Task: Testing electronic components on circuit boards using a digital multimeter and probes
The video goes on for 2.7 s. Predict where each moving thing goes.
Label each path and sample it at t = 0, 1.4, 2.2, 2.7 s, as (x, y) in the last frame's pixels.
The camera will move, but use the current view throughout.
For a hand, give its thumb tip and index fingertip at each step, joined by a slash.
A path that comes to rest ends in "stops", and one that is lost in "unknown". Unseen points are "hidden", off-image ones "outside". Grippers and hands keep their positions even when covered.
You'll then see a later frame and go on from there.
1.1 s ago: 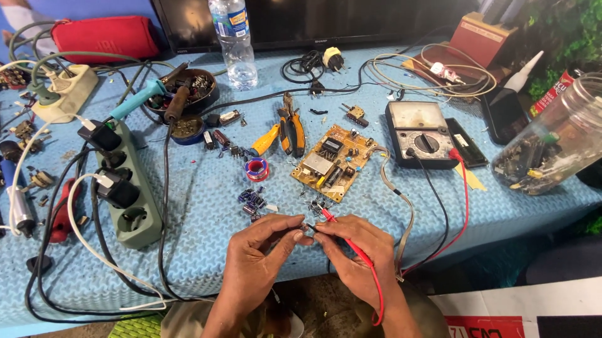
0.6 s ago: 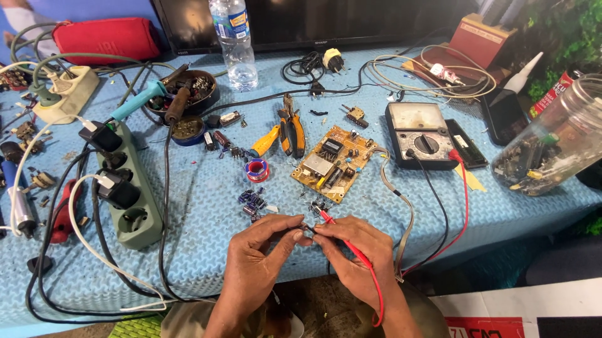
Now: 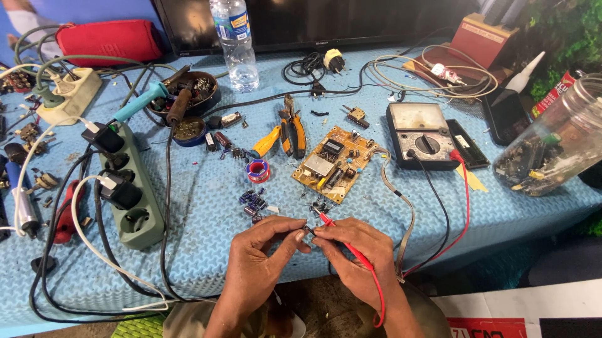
right hand: (315, 243)/(316, 233) (327, 248)/(317, 236) stops

